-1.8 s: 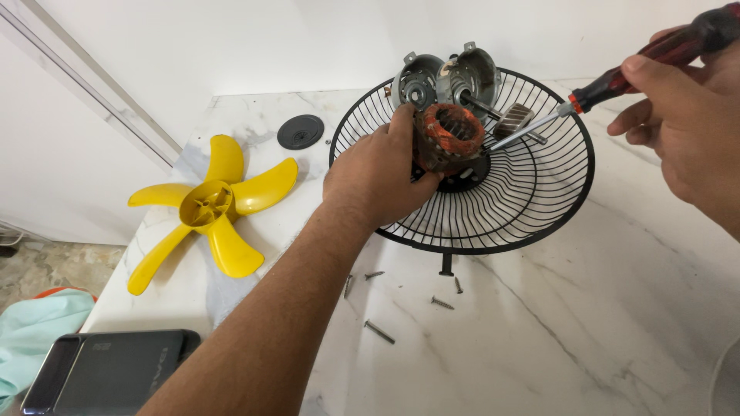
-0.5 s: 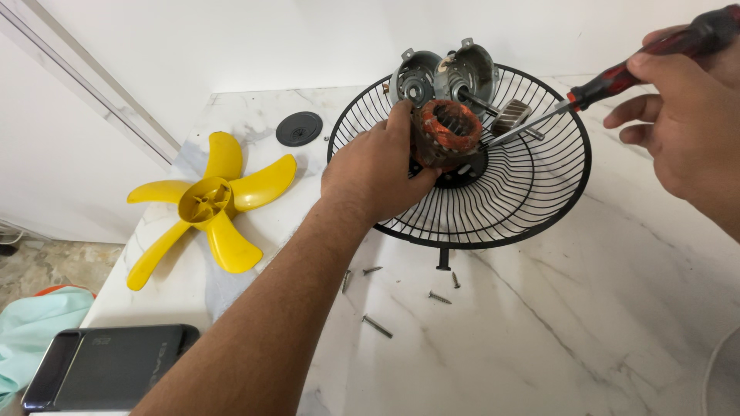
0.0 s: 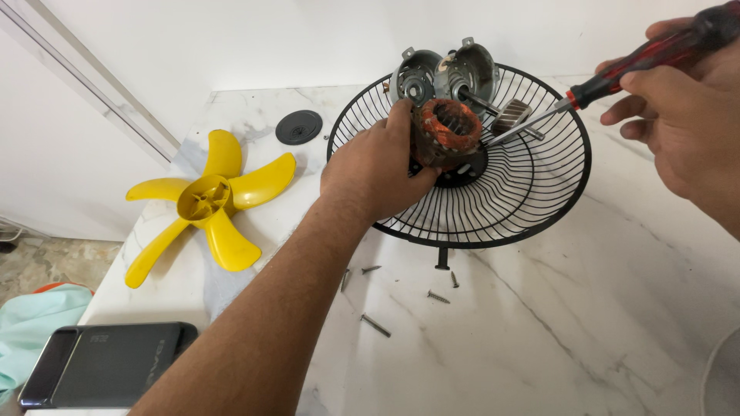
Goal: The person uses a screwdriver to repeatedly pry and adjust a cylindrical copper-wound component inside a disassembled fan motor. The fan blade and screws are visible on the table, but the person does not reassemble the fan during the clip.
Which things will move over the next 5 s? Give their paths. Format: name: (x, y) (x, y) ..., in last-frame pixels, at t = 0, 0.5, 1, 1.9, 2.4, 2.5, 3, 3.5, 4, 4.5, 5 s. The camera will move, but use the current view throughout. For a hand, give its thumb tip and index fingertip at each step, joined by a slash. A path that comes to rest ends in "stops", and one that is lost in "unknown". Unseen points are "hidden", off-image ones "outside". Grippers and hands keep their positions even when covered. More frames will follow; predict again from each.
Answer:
right hand: (637, 82)/(656, 42) (634, 70)/(656, 41) (637, 68)/(649, 45) (659, 56)/(675, 36) (650, 71)/(664, 35) (648, 63)/(650, 56) (648, 49)/(651, 44) (658, 74)/(666, 31) (643, 69)/(648, 49) (641, 56)/(655, 42) (647, 73)/(667, 29)

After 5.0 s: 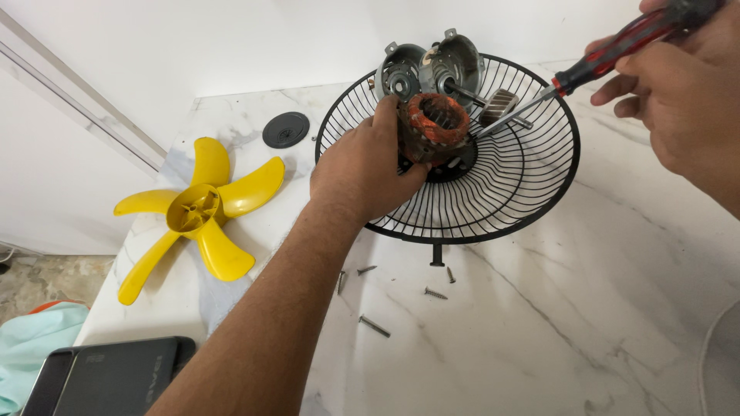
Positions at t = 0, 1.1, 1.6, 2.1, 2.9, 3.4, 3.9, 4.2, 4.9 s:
left hand: (420, 173)/(386, 100) (419, 176)/(385, 108) (420, 179)/(387, 111) (421, 178)/(387, 108) (420, 180)/(387, 115) (420, 178)/(387, 116) (424, 176)/(385, 120) (426, 178)/(382, 128) (444, 176)/(385, 118)
right hand: (631, 59)/(649, 13) (632, 39)/(632, 36) (638, 50)/(635, 18) (618, 44)/(616, 43) (627, 40)/(642, 33) (631, 43)/(650, 17) (628, 56)/(649, 16) (624, 53)/(646, 18) (622, 55)/(644, 19)

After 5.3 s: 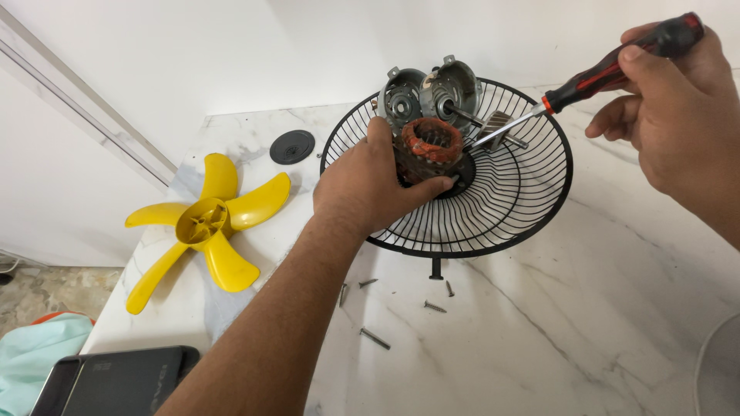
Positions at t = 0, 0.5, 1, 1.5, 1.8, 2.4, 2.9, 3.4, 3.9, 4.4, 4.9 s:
red and black screwdriver: (584, 84) (584, 83) (580, 79) (579, 74) (577, 74) (577, 74) (597, 70) (593, 75) (575, 80) (580, 80) (579, 86)
left hand: (445, 189)/(383, 148) (450, 189)/(392, 153) (450, 186)/(395, 151) (443, 184)/(396, 147) (428, 178)/(394, 142) (446, 176)/(393, 166) (454, 188)/(394, 152) (437, 200)/(388, 140) (439, 183)/(381, 134) (435, 183)/(385, 126) (423, 188)/(387, 113)
right hand: (635, 55)/(638, 42) (648, 44)/(640, 45) (639, 64)/(639, 38) (625, 60)/(639, 35) (622, 56)/(637, 36) (618, 59)/(630, 34) (657, 53)/(650, 57) (647, 46)/(643, 40) (623, 57)/(634, 30) (631, 57)/(637, 33) (629, 69)/(629, 25)

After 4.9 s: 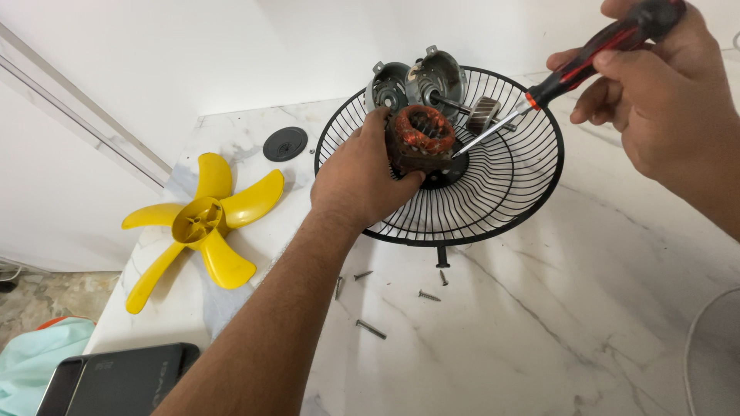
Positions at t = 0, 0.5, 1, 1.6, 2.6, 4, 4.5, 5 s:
right hand: (617, 57)/(615, 13) (613, 61)/(619, 17) (601, 42)/(620, 31) (621, 38)/(629, 25) (631, 55)/(631, 23) (617, 51)/(628, 36) (607, 41)/(606, 37) (620, 59)/(621, 28)

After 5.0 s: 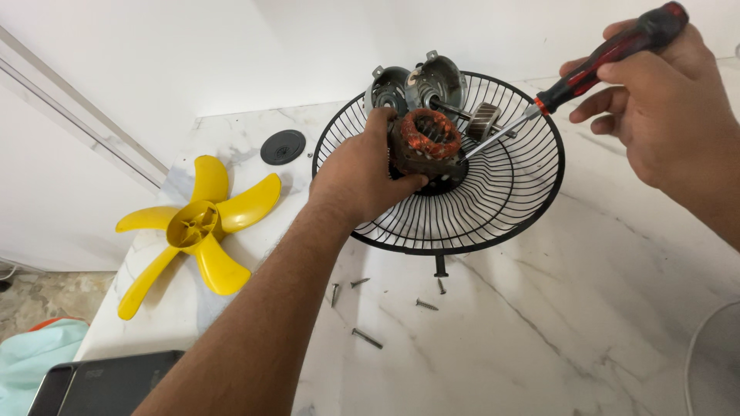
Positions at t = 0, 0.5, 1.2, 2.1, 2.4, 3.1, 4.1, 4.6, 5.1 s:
right hand: (618, 71)/(619, 41) (588, 65)/(603, 51) (585, 68)/(596, 70) (609, 73)/(607, 48) (604, 58)/(604, 44) (596, 56)/(598, 37) (596, 62)/(609, 45) (607, 80)/(614, 39) (579, 71)/(608, 35)

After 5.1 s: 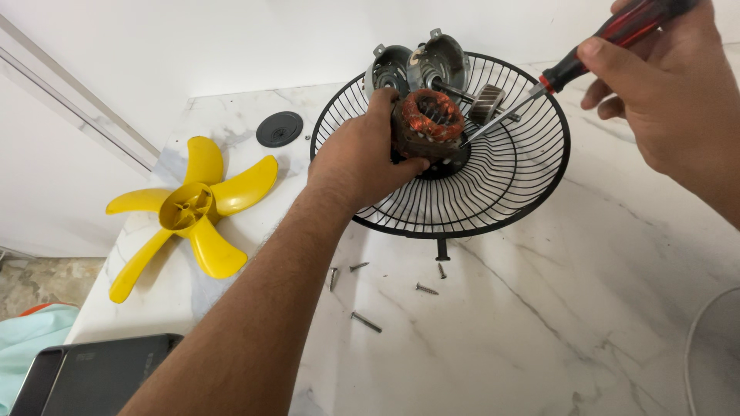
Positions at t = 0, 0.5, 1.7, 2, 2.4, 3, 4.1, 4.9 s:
right hand: (592, 50)/(624, 12) (597, 54)/(626, 16) (613, 47)/(628, 5) (614, 42)/(628, 17) (619, 42)/(646, 6) (626, 69)/(646, 4) (608, 48)/(620, 43) (619, 40)/(620, 30)

